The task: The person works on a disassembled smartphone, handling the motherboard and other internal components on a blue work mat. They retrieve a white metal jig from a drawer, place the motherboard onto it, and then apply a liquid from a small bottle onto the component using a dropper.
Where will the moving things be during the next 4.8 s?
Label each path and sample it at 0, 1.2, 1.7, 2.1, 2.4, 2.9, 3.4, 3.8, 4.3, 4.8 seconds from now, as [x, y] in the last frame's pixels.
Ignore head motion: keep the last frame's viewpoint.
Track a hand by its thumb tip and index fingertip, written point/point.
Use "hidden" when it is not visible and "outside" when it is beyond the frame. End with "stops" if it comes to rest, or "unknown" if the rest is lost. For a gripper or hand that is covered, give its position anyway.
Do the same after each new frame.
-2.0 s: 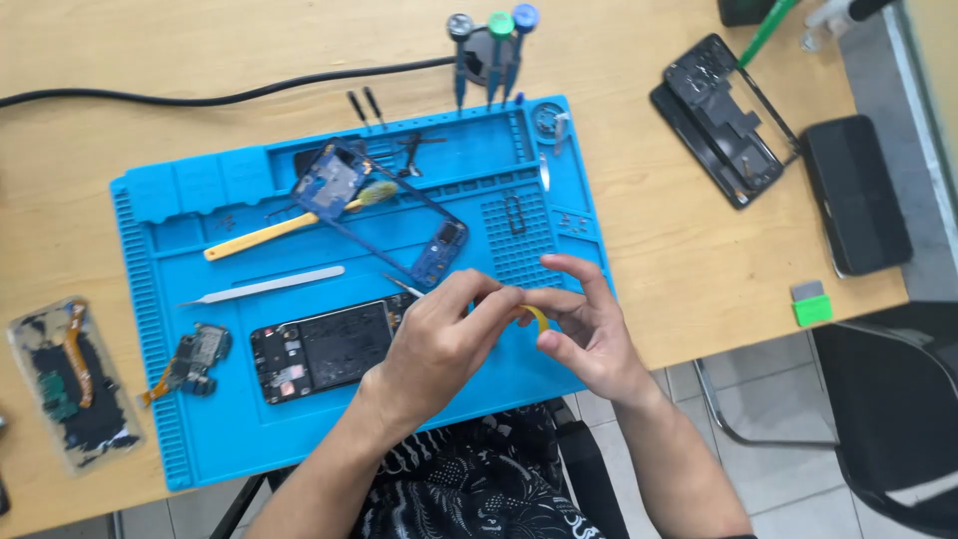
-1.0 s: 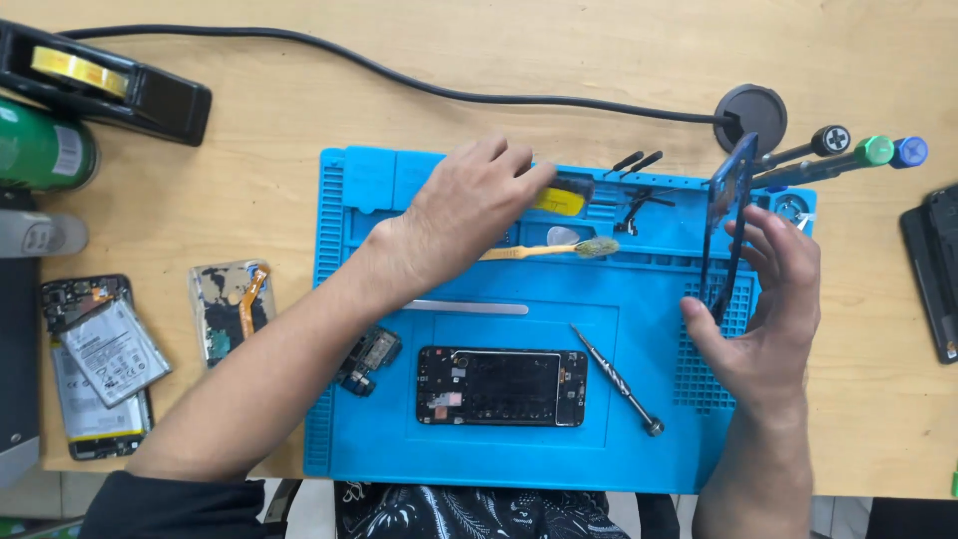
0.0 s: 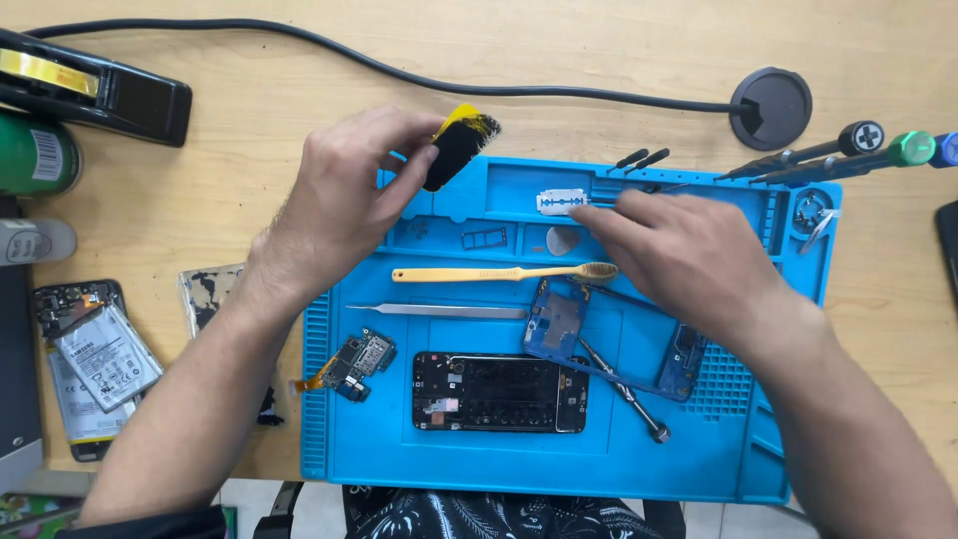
yellow and black flexible pad: [460, 144] [562, 194] [550, 179] stops
razor blade: [561, 201] [828, 272] [798, 270] [810, 268] stops
phone motherboard: [361, 364] [361, 364] [361, 364] [368, 357] [347, 373] [329, 405] [352, 395] [355, 397] [323, 487] [418, 472]
orange flex cable: [314, 379] hidden hidden hidden hidden [367, 348] [351, 357] stops
left hand: [433, 151]/[447, 124] [506, 213]/[540, 197] [326, 365]/[324, 342] [374, 387]/[337, 349] [350, 396]/[315, 369] [290, 448]/[334, 395] [311, 436]/[341, 408] [315, 440]/[340, 407] outside/[327, 488] [387, 530]/[385, 482]
right hand: [600, 238]/[576, 208] [836, 272]/[849, 249] [809, 253]/[817, 225] [787, 342]/[796, 312] [626, 437]/[625, 426] [569, 448]/[565, 445] [573, 436]/[570, 434] [570, 436]/[570, 432] outside/[314, 523] [437, 482]/[429, 447]

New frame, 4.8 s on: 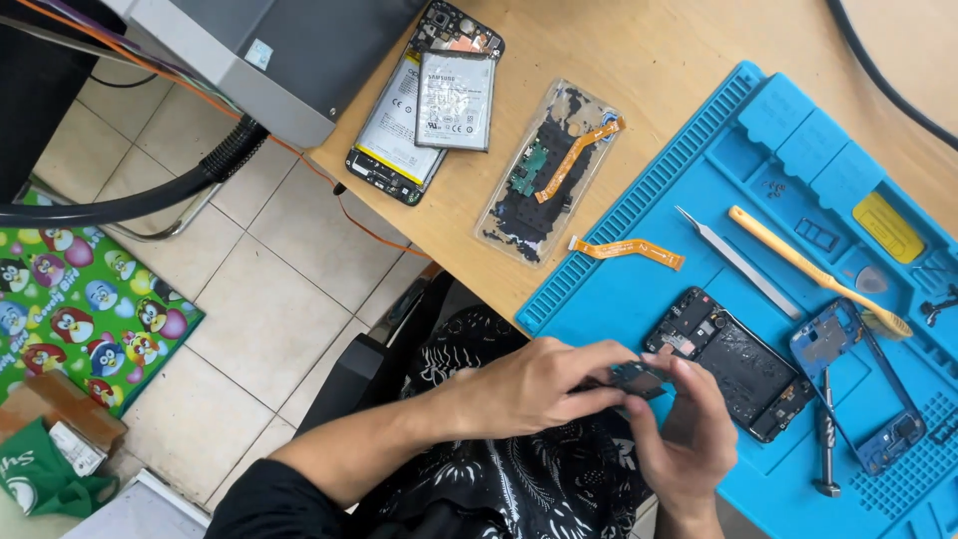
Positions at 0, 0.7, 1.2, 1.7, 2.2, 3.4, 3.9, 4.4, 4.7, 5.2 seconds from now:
phone motherboard: [639, 377] [670, 399] [674, 399] [678, 401] [664, 377] [625, 343] stops
small green circuit board: [527, 169] [517, 188] [510, 201] [514, 205] [515, 191] stops
white desk drawer: hidden hidden hidden hidden hidden hidden hidden [413, 187] [372, 183] [324, 217]
left hand: [624, 405]/[652, 364] [521, 166]/[514, 150] [488, 217]/[485, 209] [489, 221]/[487, 216] [486, 208]/[500, 190] [374, 384]/[358, 356] [407, 371]/[385, 347] [408, 200]/[400, 186] [380, 226]/[366, 199] [336, 287]/[326, 264]
right hand: [635, 397]/[678, 363] [687, 400]/[712, 385] [698, 402]/[724, 400] [701, 401]/[731, 402] [689, 384]/[710, 380] unknown

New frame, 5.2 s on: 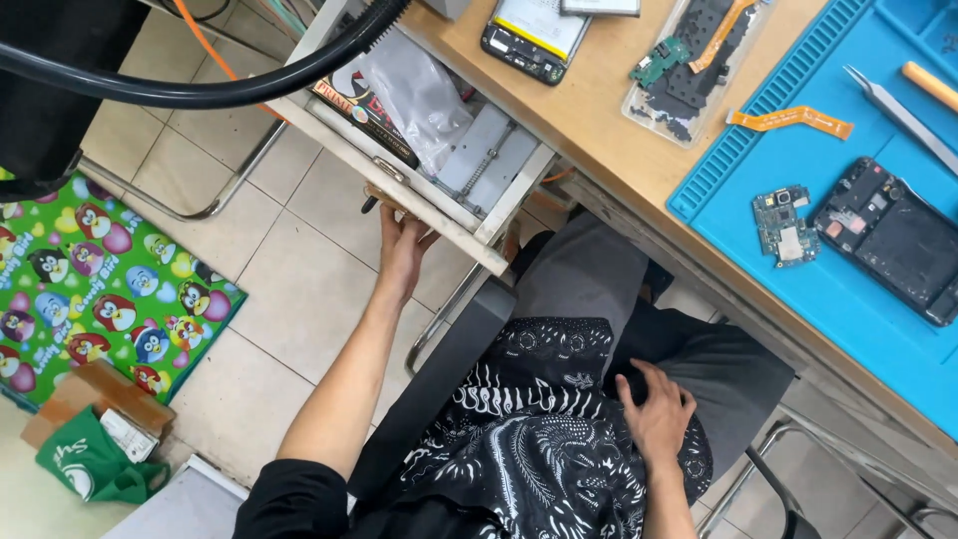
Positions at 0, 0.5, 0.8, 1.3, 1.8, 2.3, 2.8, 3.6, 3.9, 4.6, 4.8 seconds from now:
white desk drawer: [404, 150] [396, 145] [396, 145] [396, 145] [396, 145] [439, 124] [487, 116] [575, 148] hidden hidden hidden
white metal jig with spring: [488, 162] [499, 159] [477, 158] [492, 310] [572, 311] [603, 308] [633, 365] [810, 479] [947, 469] [944, 505] outside
left hand: [421, 222]/[408, 200] [483, 195]/[455, 182] [452, 173]/[426, 162] [447, 331]/[431, 327] [425, 263]/[417, 223] [468, 216]/[439, 155] [497, 180]/[483, 116] [762, 494]/[780, 432] [875, 452]/[889, 393] [928, 454]/outside [841, 307]/[956, 226]
right hand: [620, 377]/[632, 362] [614, 364]/[625, 352] [609, 354]/[617, 342] [503, 350]/[494, 296] [593, 289]/[555, 268] [667, 297]/[590, 254] [691, 368]/[628, 309] [841, 504]/[818, 430] [937, 490]/[936, 440] outside outside

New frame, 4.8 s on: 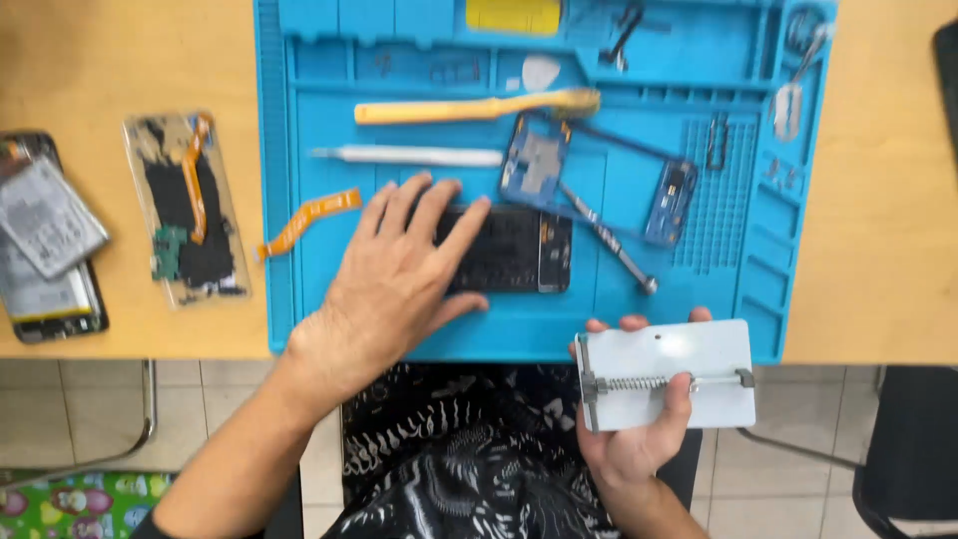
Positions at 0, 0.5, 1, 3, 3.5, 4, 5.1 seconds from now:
phone motherboard: [375, 302] [375, 302] [375, 302] [375, 302] [375, 302] [370, 297] [381, 276]
white metal jig with spring: [666, 376] [677, 378] [613, 369] [518, 282] stops
black phone chassis: [494, 249] [454, 190] [306, 49] stops
left hand: [486, 318]/[489, 219] [437, 260]/[419, 136] [460, 237]/[439, 74] unknown
right hand: [683, 384]/[697, 324] [718, 380]/[697, 307] [632, 376]/[652, 297] outside unknown

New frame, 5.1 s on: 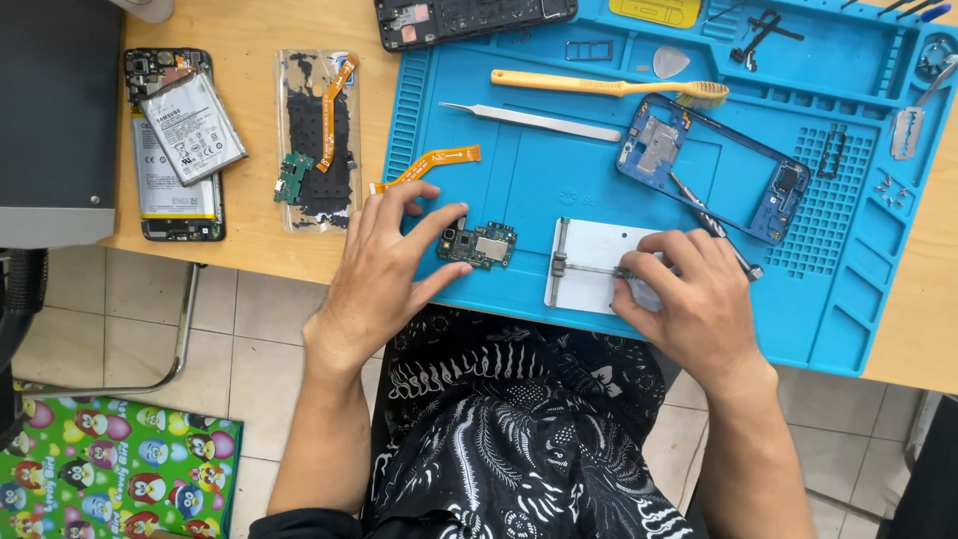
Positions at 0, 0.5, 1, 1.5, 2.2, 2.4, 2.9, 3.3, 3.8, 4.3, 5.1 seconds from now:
phone motherboard: [477, 244] [545, 271] [601, 271] [587, 278] stops
left hand: [471, 267]/[459, 207] [542, 262]/[556, 204] [552, 262]/[560, 252] [557, 251]/[556, 256] [561, 251]/[563, 250] [557, 269]/[568, 250] [552, 272]/[557, 271] [573, 312]/[604, 223] stops
right hand: [616, 270]/[628, 268] [590, 307]/[611, 246] [599, 311]/[612, 231] [595, 321]/[594, 237] [587, 326]/[591, 241] [586, 325]/[591, 238] [586, 322]/[589, 237] [589, 322]/[589, 235] [611, 308]/[617, 281] [623, 299]/[619, 275] [613, 297]/[605, 272]

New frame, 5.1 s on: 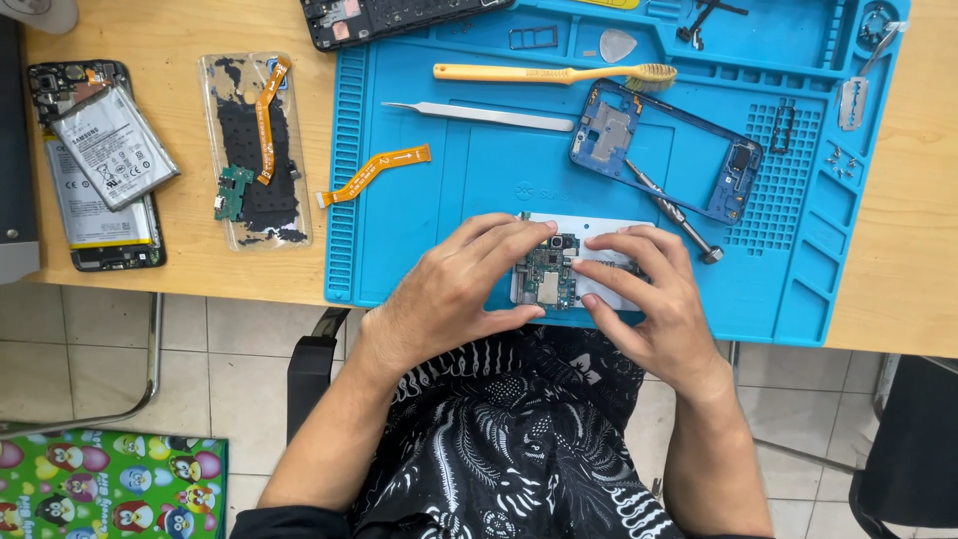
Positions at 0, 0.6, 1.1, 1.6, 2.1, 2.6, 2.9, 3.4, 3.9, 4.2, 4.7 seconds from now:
phone motherboard: [548, 271] [549, 274] [565, 273] [472, 230] [485, 260] [493, 265] [493, 267] [495, 272] stops
left hand: [543, 309]/[561, 223] [545, 312]/[564, 224] [555, 313]/[578, 239] [409, 272]/[470, 222] [419, 284]/[477, 244] [427, 285]/[485, 249] [426, 288]/[485, 253] [422, 293]/[485, 254] [426, 297]/[487, 252] stops
right hand: [581, 290]/[571, 265] [583, 280]/[576, 259] [604, 275]/[606, 250] [608, 274]/[606, 249] [576, 275]/[582, 253] stops

